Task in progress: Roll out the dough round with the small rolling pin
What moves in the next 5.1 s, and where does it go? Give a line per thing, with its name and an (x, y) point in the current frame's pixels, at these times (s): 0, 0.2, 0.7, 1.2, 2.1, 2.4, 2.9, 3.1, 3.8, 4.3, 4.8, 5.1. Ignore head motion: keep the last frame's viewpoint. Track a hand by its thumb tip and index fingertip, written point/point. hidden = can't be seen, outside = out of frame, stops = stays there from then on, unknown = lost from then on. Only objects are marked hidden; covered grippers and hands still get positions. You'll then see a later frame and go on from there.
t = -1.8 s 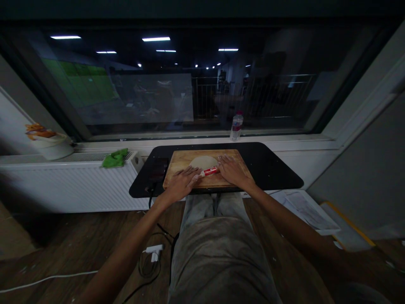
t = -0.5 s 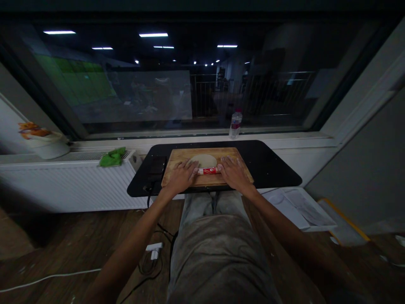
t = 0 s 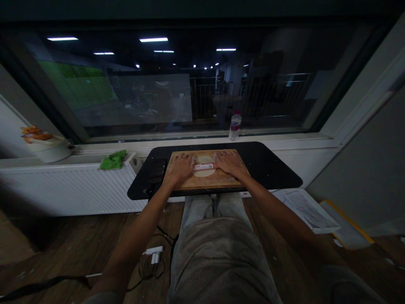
small rolling pin with red and white label: (204, 167) (203, 165) (202, 164) (203, 156) (207, 149) (206, 157) (201, 158) stops

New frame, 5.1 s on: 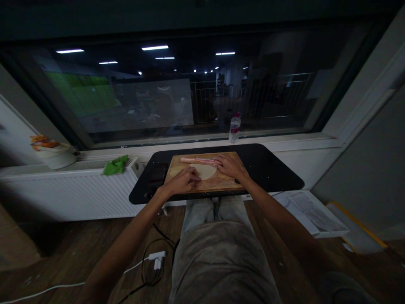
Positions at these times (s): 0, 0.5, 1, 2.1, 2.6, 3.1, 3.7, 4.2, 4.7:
left hand: (194, 183)/(200, 183) (198, 179)/(199, 182) (198, 179)/(199, 181) (196, 184)/(197, 188) (196, 181)/(202, 182) (201, 179)/(202, 182) (198, 180)/(202, 182) (191, 156)/(193, 154) (194, 163)/(198, 160)

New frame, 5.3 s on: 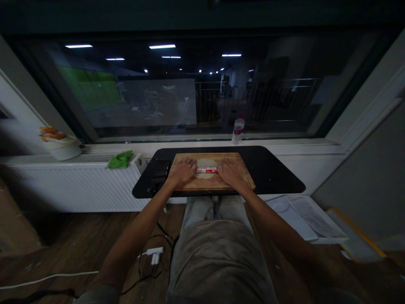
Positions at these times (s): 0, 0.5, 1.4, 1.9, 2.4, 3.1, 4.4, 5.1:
right hand: (219, 164)/(221, 163) (220, 171)/(221, 164) (220, 179)/(220, 169) (219, 165)/(221, 161) (217, 157)/(214, 155) (217, 166)/(222, 159) (215, 150)/(217, 148) (219, 162)/(218, 157)

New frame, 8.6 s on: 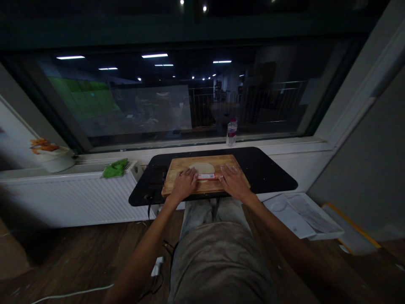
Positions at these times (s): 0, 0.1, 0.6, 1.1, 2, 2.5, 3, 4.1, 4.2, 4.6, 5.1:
small rolling pin with red and white label: (207, 177) (207, 176) (210, 147) (209, 151) (201, 169) (201, 167) (203, 170) (204, 180) (204, 179) (204, 173) (202, 169)
left hand: (196, 175)/(197, 172) (195, 174)/(197, 172) (207, 171)/(199, 165) (213, 174)/(208, 169) unknown
right hand: (219, 175)/(219, 167) (217, 177)/(217, 170) (221, 157)/(221, 156) (220, 159)/(219, 158) (214, 164)/(212, 166) (214, 161)/(210, 159) (211, 164)/(208, 161) (216, 183)/(214, 172) (216, 181)/(214, 171) (212, 167)/(211, 163) (209, 160)/(209, 159)

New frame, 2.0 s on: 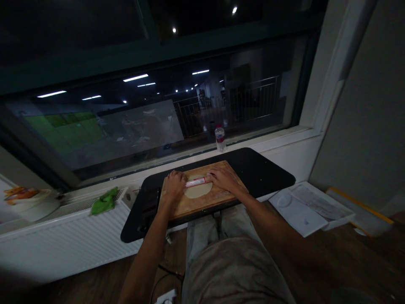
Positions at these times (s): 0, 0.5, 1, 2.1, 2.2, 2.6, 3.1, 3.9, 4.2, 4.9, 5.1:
small rolling pin with red and white label: (196, 182) (196, 178) (199, 181) (201, 193) (201, 192) (200, 184) (198, 181) (197, 177) (196, 177) (199, 181) (199, 182)
right hand: (209, 174)/(207, 175) (208, 170)/(204, 169) (205, 173)/(202, 170) (213, 194)/(210, 182) (213, 192)/(210, 181) (207, 177)/(206, 172) (203, 170)/(203, 168) (202, 162)/(206, 164) (201, 168)/(202, 167) (204, 173)/(204, 175) (204, 174)/(206, 175)

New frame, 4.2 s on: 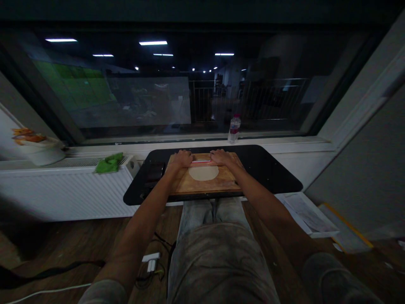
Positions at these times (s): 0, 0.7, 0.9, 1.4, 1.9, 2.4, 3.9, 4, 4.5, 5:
small rolling pin with red and white label: (201, 163) (203, 167) (204, 168) (204, 175) (203, 177) stops
left hand: (192, 156)/(191, 158) (195, 164)/(196, 162) (196, 164)/(196, 163) (196, 170)/(196, 171) (194, 177)/(198, 172) (194, 181)/(197, 177) (195, 178)/(198, 174) (195, 178)/(199, 174) (195, 176)/(198, 173) (195, 181)/(199, 175)
right hand: (209, 155)/(209, 155) (211, 161)/(210, 162) (211, 161)/(212, 163) (211, 172)/(209, 169) (216, 179)/(208, 171) (216, 183)/(208, 176) (215, 179)/(208, 174) (215, 178)/(208, 174) (215, 177)/(208, 173) (215, 181)/(208, 176)

